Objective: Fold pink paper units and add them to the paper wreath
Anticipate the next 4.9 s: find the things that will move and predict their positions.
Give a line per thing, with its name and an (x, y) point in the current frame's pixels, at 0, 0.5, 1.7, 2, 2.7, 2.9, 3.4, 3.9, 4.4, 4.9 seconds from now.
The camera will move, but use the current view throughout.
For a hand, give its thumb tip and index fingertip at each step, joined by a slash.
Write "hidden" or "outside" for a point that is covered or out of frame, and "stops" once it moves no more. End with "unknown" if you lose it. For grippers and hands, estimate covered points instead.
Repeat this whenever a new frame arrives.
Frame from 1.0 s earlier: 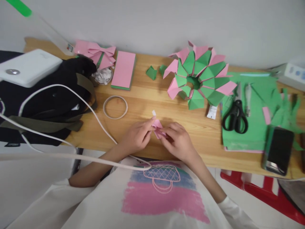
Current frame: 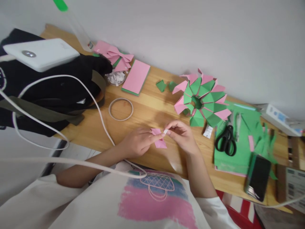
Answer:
small white piece of double-sided tape: (165, 131) (167, 134) (158, 140) (158, 140) hidden hidden hidden (158, 140) hidden hidden
left hand: (151, 140)/(167, 135) (151, 141)/(166, 138) (158, 144)/(158, 143) (158, 145)/(158, 144) (156, 146)/(157, 144) (155, 146)/(157, 145) (156, 144)/(157, 144) (155, 142)/(155, 144) (146, 135)/(150, 131) (153, 137)/(158, 129)
right hand: (166, 131)/(166, 130) (167, 136)/(169, 136) (161, 141)/(160, 144) (161, 141)/(159, 144) (162, 141)/(160, 143) (163, 141)/(163, 143) (166, 145)/(159, 141) (168, 145)/(160, 142) (168, 145)/(159, 141) (170, 135)/(169, 128)

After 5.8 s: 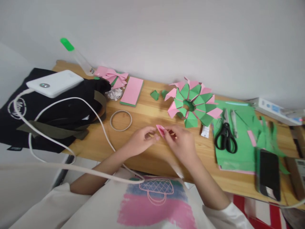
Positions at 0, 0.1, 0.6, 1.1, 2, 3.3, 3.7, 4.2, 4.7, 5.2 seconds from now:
folded pink paper unit: (161, 131) (161, 130) (176, 134) (179, 132) (181, 132) (176, 130) (175, 129) (176, 131) stops
left hand: (159, 138)/(161, 133) (163, 135)/(165, 137) (176, 134)/(182, 140) (180, 137)/(184, 133) (180, 142)/(187, 137) (181, 136)/(184, 137) (185, 136)/(182, 138) (180, 138)/(181, 138) stops
right hand: (165, 130)/(162, 132) (167, 130)/(163, 131) (186, 134)/(187, 122) (194, 143)/(195, 135) (192, 137)/(192, 137) (188, 133)/(185, 136) (187, 133)/(186, 133) (189, 133)/(188, 136) (187, 133)/(184, 135) (187, 132)/(186, 139)

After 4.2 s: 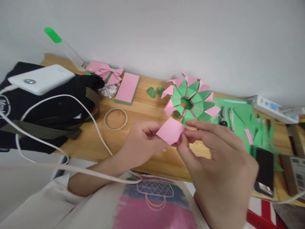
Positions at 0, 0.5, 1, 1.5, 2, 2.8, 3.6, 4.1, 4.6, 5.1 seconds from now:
folded pink paper unit: (171, 132) (171, 132) (171, 134) (172, 136) (173, 137) (180, 144) (177, 141) (179, 141) (181, 139) (182, 145)
small white piece of double-sided tape: hidden hidden hidden hidden (179, 138) hidden (178, 143) (181, 144) (182, 141) (183, 148)
left hand: (175, 139)/(176, 139) (173, 138)/(176, 141) (173, 141)/(175, 141) (177, 145)/(180, 141) (175, 141)/(177, 141) (174, 145)/(189, 148) (176, 137)/(182, 137) (180, 144)/(183, 136) (177, 136)/(182, 137) (173, 143)/(192, 148)
right hand: (184, 134)/(184, 137) (182, 135)/(179, 136) (182, 133)/(181, 140) (184, 141)/(180, 147) (191, 132)/(188, 130) (180, 150)/(179, 152) (184, 142)/(183, 146) (186, 142)/(189, 148) (184, 140)/(189, 147) (187, 146)/(190, 151)

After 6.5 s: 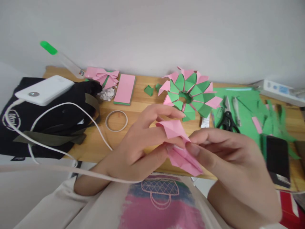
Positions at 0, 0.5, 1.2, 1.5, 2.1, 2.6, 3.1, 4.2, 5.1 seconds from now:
folded pink paper unit: (180, 146) (180, 146) (179, 147) (178, 144) (177, 145) (175, 147) (177, 151) (164, 134) (179, 107)
left hand: (166, 142)/(184, 149) (168, 143)/(183, 149) (164, 143)/(186, 152) (165, 142)/(184, 153) (163, 139)/(185, 149) (177, 150)/(178, 150) (173, 144)/(172, 150) (112, 84)/(109, 85) (176, 86)/(183, 94)
right hand: (184, 145)/(185, 155) (184, 146)/(188, 156) (183, 145)/(185, 157) (184, 144)/(188, 155) (183, 143)/(185, 154) (181, 148)/(181, 161) (180, 148)/(180, 160) (169, 132)/(173, 141) (202, 98)/(195, 110)

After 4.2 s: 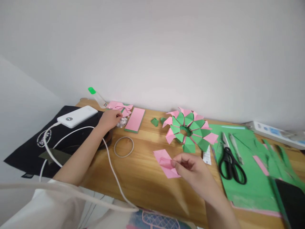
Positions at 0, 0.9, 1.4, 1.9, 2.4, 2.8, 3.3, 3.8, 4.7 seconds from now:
folded pink paper unit: (167, 163) (176, 142) (179, 127) (184, 131) (184, 133) (184, 136) (184, 137) (186, 133) (188, 135)
left hand: (127, 115)/(125, 116) (175, 129)/(179, 134) (172, 118)/(176, 116) (174, 125)/(181, 117) (175, 131)/(183, 122) (175, 133)/(184, 125) (176, 139)/(185, 125) (180, 140)/(186, 126) (197, 155)/(198, 132)
right hand: (171, 161)/(175, 171) (191, 138)/(188, 145) (184, 135)/(182, 132) (184, 132)/(186, 136) (178, 139)/(181, 137) (184, 132)/(183, 136) (183, 134)/(184, 144) (191, 128)/(191, 136) (192, 126)/(186, 123)

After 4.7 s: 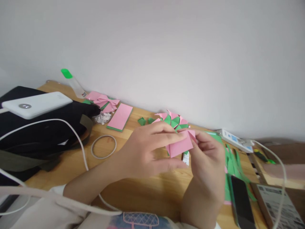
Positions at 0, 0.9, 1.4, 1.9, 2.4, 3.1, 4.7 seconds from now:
folded pink paper unit: (180, 142) (176, 142) (178, 136) (175, 135) (175, 137) (173, 142) (184, 170)
left hand: (188, 163)/(191, 140) (173, 138)/(174, 143) (167, 134)/(169, 127) (171, 133)/(173, 127) (178, 144)/(178, 130) (171, 142)/(179, 140) unknown
right hand: (183, 133)/(178, 130) (184, 138)/(183, 136) (182, 138)/(186, 138) (170, 142)/(176, 137) (179, 143)/(180, 141) (178, 147)/(180, 148) (187, 169)/(185, 174)

